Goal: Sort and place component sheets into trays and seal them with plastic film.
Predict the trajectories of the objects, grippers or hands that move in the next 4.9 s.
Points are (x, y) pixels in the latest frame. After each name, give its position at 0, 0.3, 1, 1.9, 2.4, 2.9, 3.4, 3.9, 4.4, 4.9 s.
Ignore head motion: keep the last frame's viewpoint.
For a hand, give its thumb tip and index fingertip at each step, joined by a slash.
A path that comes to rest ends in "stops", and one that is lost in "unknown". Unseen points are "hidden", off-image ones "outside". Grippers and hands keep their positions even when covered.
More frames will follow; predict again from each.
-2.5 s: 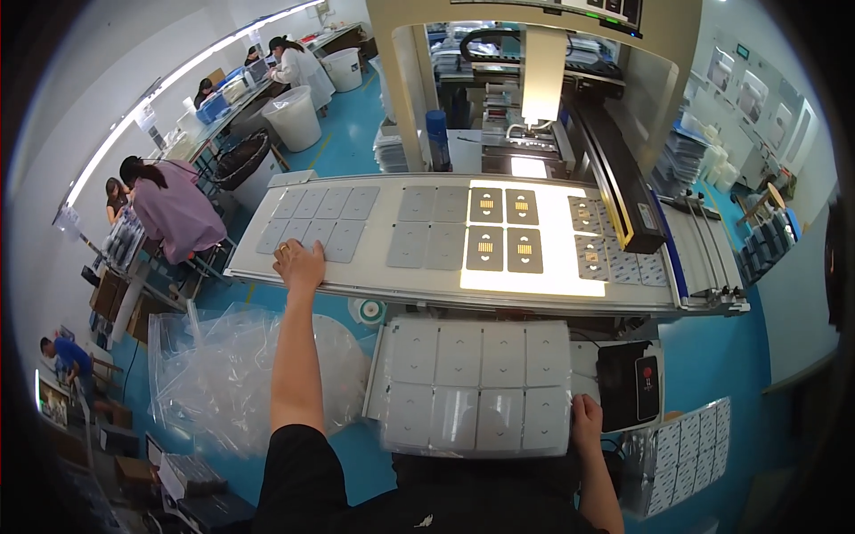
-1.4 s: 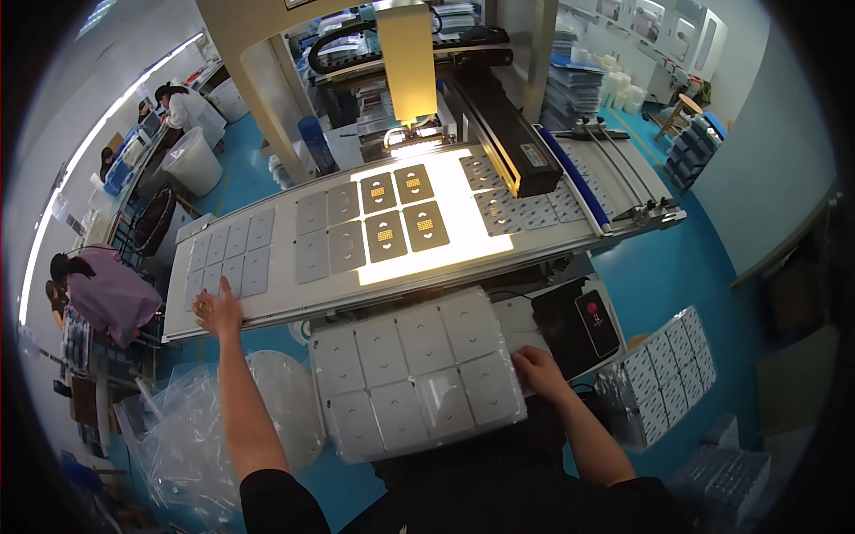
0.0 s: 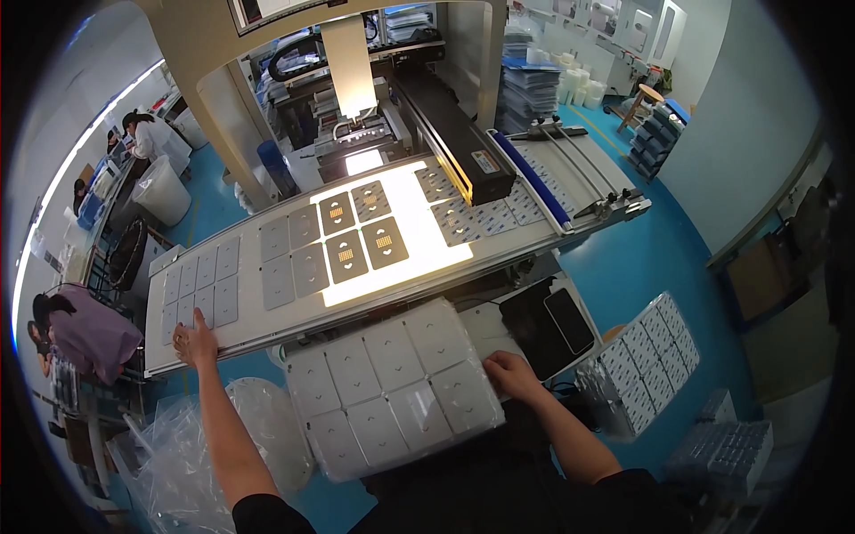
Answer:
left hand: (200, 311)/(181, 325) (201, 312)/(182, 326) (201, 311)/(181, 327) (200, 312)/(180, 326) (200, 310)/(178, 325) (200, 306)/(181, 322) (196, 304)/(180, 316) (210, 332)/(196, 311) (273, 292)/(230, 302) (326, 474)/(332, 477)
right hand: (489, 364)/(488, 370) (488, 364)/(488, 370) (488, 364)/(487, 370) (487, 365)/(487, 370) (489, 364)/(488, 369) (491, 364)/(489, 367) (483, 363)/(479, 368) (489, 361)/(487, 363) (475, 356)/(467, 344) (504, 349)/(497, 347)

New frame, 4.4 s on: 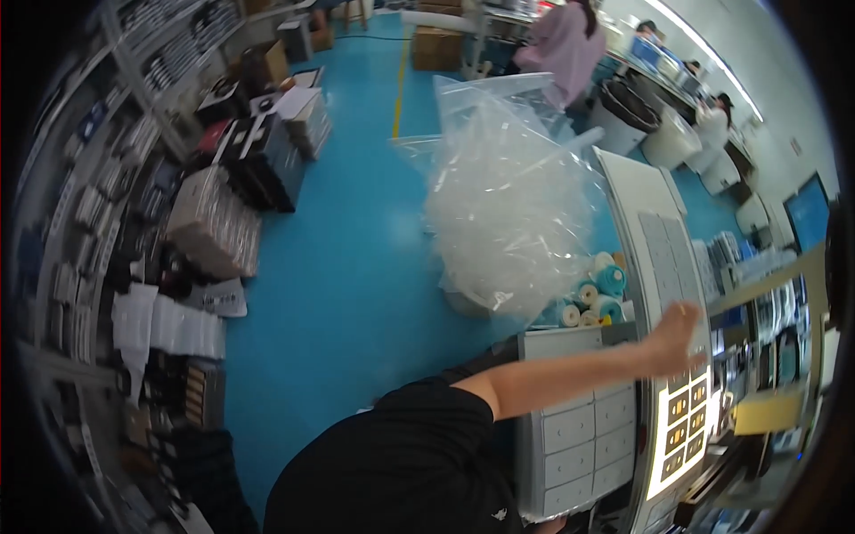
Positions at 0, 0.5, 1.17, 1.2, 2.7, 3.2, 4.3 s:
left hand: (700, 361)/(699, 312) (568, 385)/(561, 388) (534, 506)/(562, 511) (531, 505)/(561, 512) (465, 459)/(471, 458) (489, 440)/(502, 432) (529, 521)/(545, 526)
right hand: (572, 494)/(576, 485) (551, 508)/(552, 501) (555, 493)/(547, 490) (554, 493)/(547, 490) (535, 511)/(528, 512) (538, 511)/(533, 511) (531, 520)/(533, 518)

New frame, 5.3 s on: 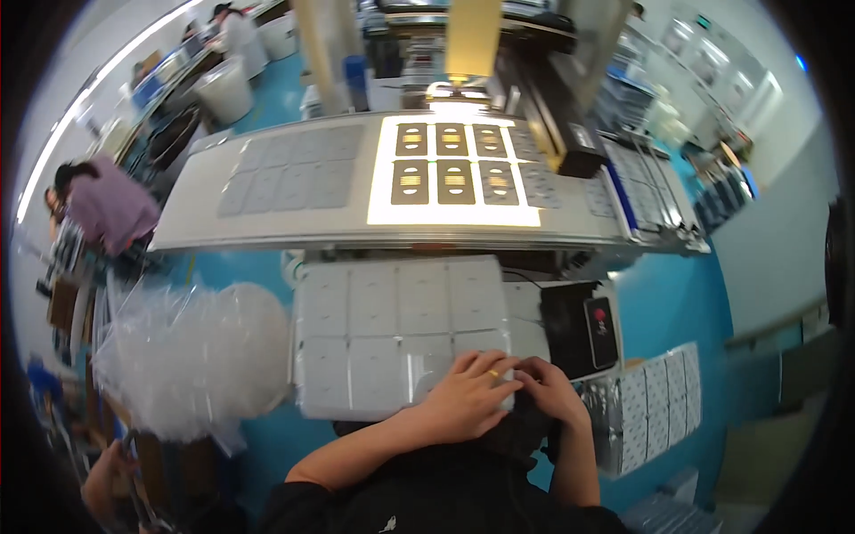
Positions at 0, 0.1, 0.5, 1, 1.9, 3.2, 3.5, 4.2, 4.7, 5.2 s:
clear plastic film: (398, 338) (398, 338) (398, 338) (398, 338) (398, 338) (398, 338) (405, 333) (402, 333) (382, 325) (368, 318)
left hand: (505, 412)/(522, 385) (502, 412)/(518, 388) (518, 411)/(522, 389) (523, 409)/(523, 391) (504, 416)/(507, 409) (491, 394)/(485, 390) (495, 384)/(485, 383) (510, 364)/(482, 365) (442, 294)/(405, 306) (437, 294)/(409, 304)
right hand: (521, 375)/(522, 370) (519, 377)/(520, 370) (528, 376)/(524, 369) (529, 374)/(519, 362) (531, 390)/(527, 389) (513, 400)/(507, 415) (501, 402)/(504, 414) (497, 394)/(502, 414) (500, 395)/(508, 413) (417, 366)/(457, 294)

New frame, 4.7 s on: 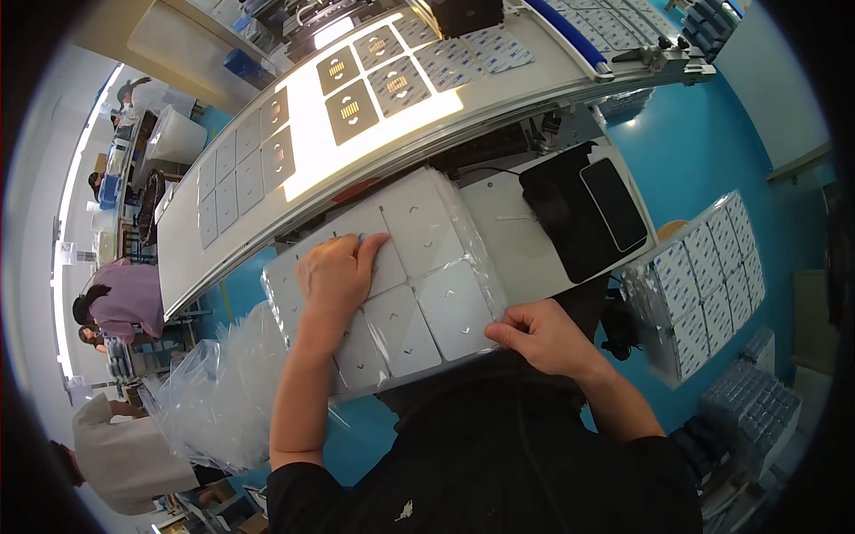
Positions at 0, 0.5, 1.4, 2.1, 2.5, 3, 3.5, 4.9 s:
clear plastic film: (353, 291) (332, 293) (235, 321) (211, 407) hidden hidden hidden hidden
gray eight-panel component sheet: (363, 302) (363, 302) (363, 302) (363, 302) (363, 302) (362, 306) (354, 315) (156, 244)
left hand: (388, 237)/(361, 264) (385, 238)/(365, 261) (181, 300)/(187, 318) (235, 397)/(200, 372) (301, 386)/(272, 368) (326, 373)/(301, 357) (402, 395)/(442, 391) (129, 292)/(129, 283)
right hand: (493, 330)/(515, 345) (384, 329)/(392, 235) (390, 324)/(397, 235) unknown

